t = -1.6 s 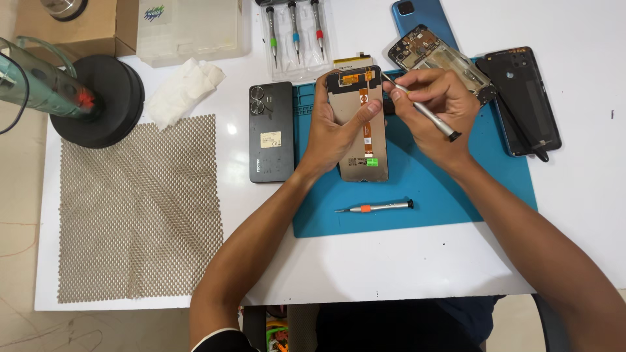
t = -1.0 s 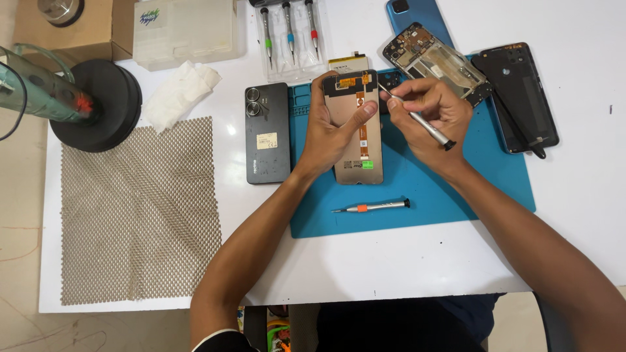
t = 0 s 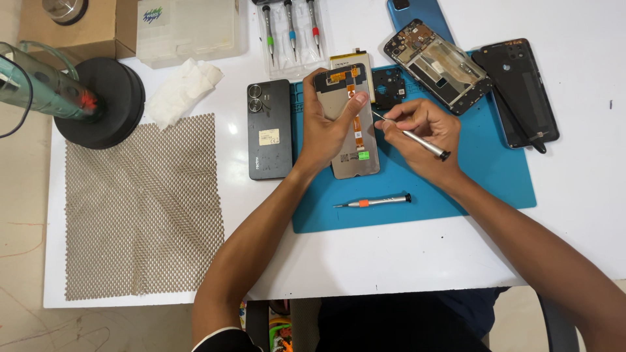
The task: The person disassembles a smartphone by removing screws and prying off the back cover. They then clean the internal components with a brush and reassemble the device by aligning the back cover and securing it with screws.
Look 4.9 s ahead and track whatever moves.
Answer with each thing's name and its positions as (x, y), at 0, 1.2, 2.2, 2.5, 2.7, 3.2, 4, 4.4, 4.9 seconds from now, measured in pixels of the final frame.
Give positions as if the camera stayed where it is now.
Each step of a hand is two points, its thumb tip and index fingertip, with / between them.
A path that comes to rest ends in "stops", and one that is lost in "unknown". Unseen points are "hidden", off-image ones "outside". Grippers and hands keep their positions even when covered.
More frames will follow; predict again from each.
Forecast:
silver screwdriver with yellow band: (410, 135) (420, 155) (418, 168) (419, 172) (423, 169) (419, 163) (416, 165) stops
right hand: (387, 124)/(401, 130) (395, 157)/(406, 157) (394, 166)/(404, 169) (393, 177)/(408, 176) (396, 171)/(410, 171) (395, 166)/(407, 166) (396, 171)/(405, 168) stops

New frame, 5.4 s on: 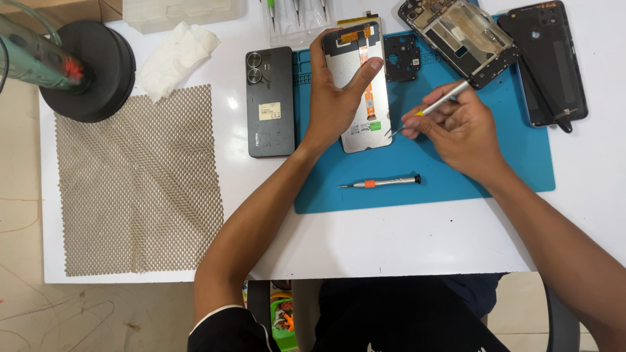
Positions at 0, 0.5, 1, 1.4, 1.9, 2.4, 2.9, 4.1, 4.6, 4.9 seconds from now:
phone display panel with orange flex cable: (358, 88) (358, 88) (361, 87) (358, 85) (357, 86) (350, 78) (347, 77) (338, 72) (330, 57) (329, 50)
silver screwdriver with yellow band: (428, 109) (425, 108) (450, 105) (462, 107) stops
black brush with white bristles: (543, 94) (543, 94) (543, 94) (543, 94) (569, 15) (464, 83) (434, 108) (434, 122) (442, 94) (431, 112)
left hand: (378, 65)/(346, 30) (378, 65)/(344, 30) (380, 63)/(349, 29) (376, 59)/(346, 30) (375, 55)/(344, 28) (355, 52)/(330, 33) (352, 51)/(322, 26) (339, 44)/(308, 22) (325, 28)/(284, 3) (323, 26)/outside
right hand: (415, 119)/(428, 101) (410, 117)/(423, 102) (430, 121)/(446, 92) (475, 77)/(481, 73) (555, 47)/(561, 30) (437, 101)/(426, 73) (427, 112)/(415, 96) (438, 120)/(426, 111) (449, 102)/(438, 87) (433, 119)/(421, 105)

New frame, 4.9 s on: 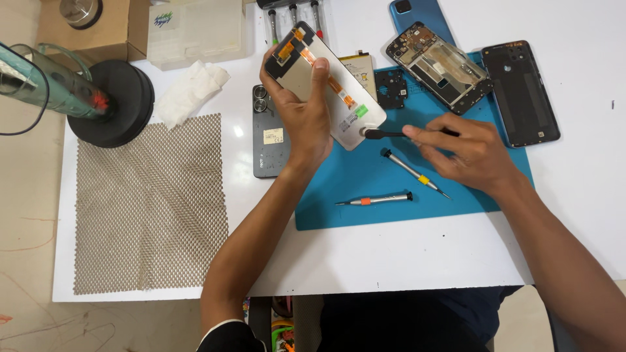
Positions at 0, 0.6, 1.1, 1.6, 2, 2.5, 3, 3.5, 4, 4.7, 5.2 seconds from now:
silver screwdriver with yellow band: (417, 174) (415, 176) (476, 149) (505, 144) stops
silver screwdriver with orange band: (375, 199) (375, 199) (375, 199) (375, 199) (387, 193) (498, 143) stops
black brush with white bristles: (411, 135) (425, 161) (480, 139) (428, 171) (401, 193) (501, 151) (380, 197) (453, 156) (464, 151) (391, 208) (399, 213)
left hand: (320, 66)/(280, 46) (315, 59)/(295, 48) (325, 60)/(308, 49) (316, 60)/(303, 49) (308, 57)/(293, 41) (309, 57)/(297, 45) (307, 54)/(295, 40) (308, 57)/(296, 43) (309, 56)/(299, 44) stops
right hand: (419, 145)/(408, 133) (417, 189)/(431, 174) (473, 159)/(486, 161) (423, 199)/(432, 179) (402, 205)/(409, 195) (493, 164)/(502, 169) (392, 219)/(387, 195) (457, 182)/(457, 153) (467, 181)/(463, 153) (406, 238)/(392, 211) (415, 242)/(403, 213)

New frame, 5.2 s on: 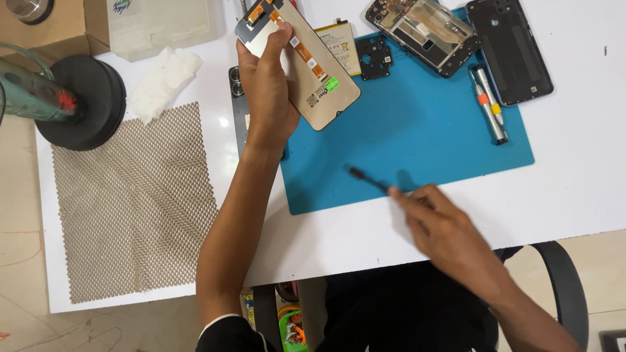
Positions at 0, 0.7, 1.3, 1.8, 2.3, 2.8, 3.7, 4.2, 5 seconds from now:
phone display panel with orange flex cable: (298, 62) (300, 62) (300, 61) (297, 62) (295, 63) (292, 62) (293, 59) (281, 59) (303, 68)
black brush with white bristles: (387, 190) (464, 143) (454, 131) (404, 134) (360, 148) (355, 142) (435, 96) (435, 103) (392, 127)
left hand: (282, 35)/(270, 22) (284, 36)/(276, 27) (284, 34)/(276, 22) (279, 36)/(271, 25) (276, 36)/(271, 24) (273, 35)/(268, 22) (274, 33)/(269, 25) (264, 33)/(259, 22) (295, 41)/(286, 29)
right hand: (409, 217)/(394, 190) (478, 176)/(466, 146) (468, 158)/(456, 131) (426, 153)/(406, 129) (383, 165)/(362, 147) (378, 155)/(357, 138) (442, 121)/(430, 100) (449, 131)/(433, 108) (413, 136)/(396, 126)

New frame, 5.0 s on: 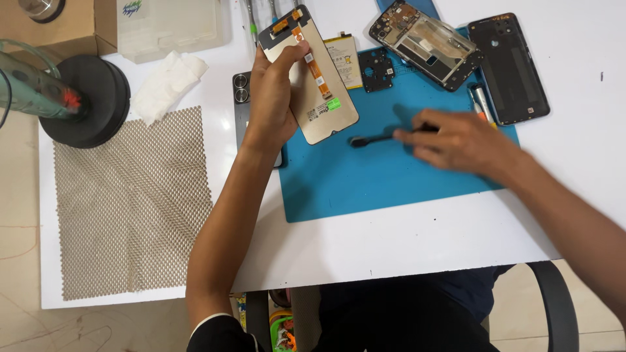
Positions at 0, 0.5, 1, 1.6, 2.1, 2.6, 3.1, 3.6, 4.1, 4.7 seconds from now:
phone display panel with orange flex cable: (308, 74) (310, 78) (314, 78) (316, 77) (315, 80) (313, 80) (314, 81) (317, 82) (318, 83) (336, 79)
black brush with white bristles: (393, 137) (403, 145) (431, 161) (446, 141) (393, 184) (376, 184) (432, 173) (443, 160) (428, 107) (430, 101)
left hand: (301, 48)/(293, 36) (304, 49)/(296, 39) (309, 49)/(302, 40) (310, 51)/(305, 40) (307, 52)/(302, 39) (305, 52)/(301, 38) (307, 53)/(304, 40) (309, 53)/(305, 41) (310, 52)/(305, 39) (330, 56)/(326, 36)
right hand: (414, 146)/(398, 136) (426, 146)/(412, 142) (454, 166)/(439, 152) (466, 148)/(458, 134) (410, 190)/(393, 182) (395, 194)/(375, 184) (455, 178)/(435, 165) (465, 163)/(456, 148) (446, 119)/(436, 104) (434, 116)/(431, 101)

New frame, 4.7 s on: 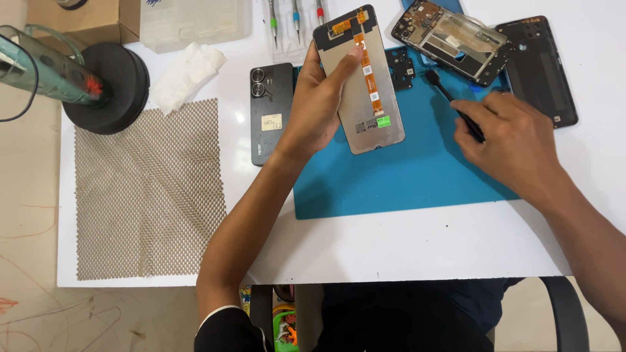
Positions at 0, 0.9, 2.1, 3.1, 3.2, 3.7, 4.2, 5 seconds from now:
phone display panel with orange flex cable: (359, 79) (385, 109) (374, 127) (375, 126) (377, 128) (376, 127) (377, 126) (372, 124)
black brush with white bristles: (455, 106) (448, 102) (413, 150) (419, 148) (411, 167) (420, 153) (432, 131) (418, 149)
left hand: (355, 56)/(352, 34) (389, 81)/(386, 59) (382, 90)/(393, 64) (383, 91)/(389, 62) (389, 96)/(393, 63) (386, 94)/(391, 62) (386, 93)/(391, 62) (381, 87)/(388, 57)
right hand: (457, 121)/(456, 106) (451, 116)/(460, 100) (436, 151)/(418, 142) (426, 158)/(420, 147) (421, 174)/(412, 162) (432, 159)/(426, 150) (441, 142)/(437, 136) (424, 159)/(420, 150)

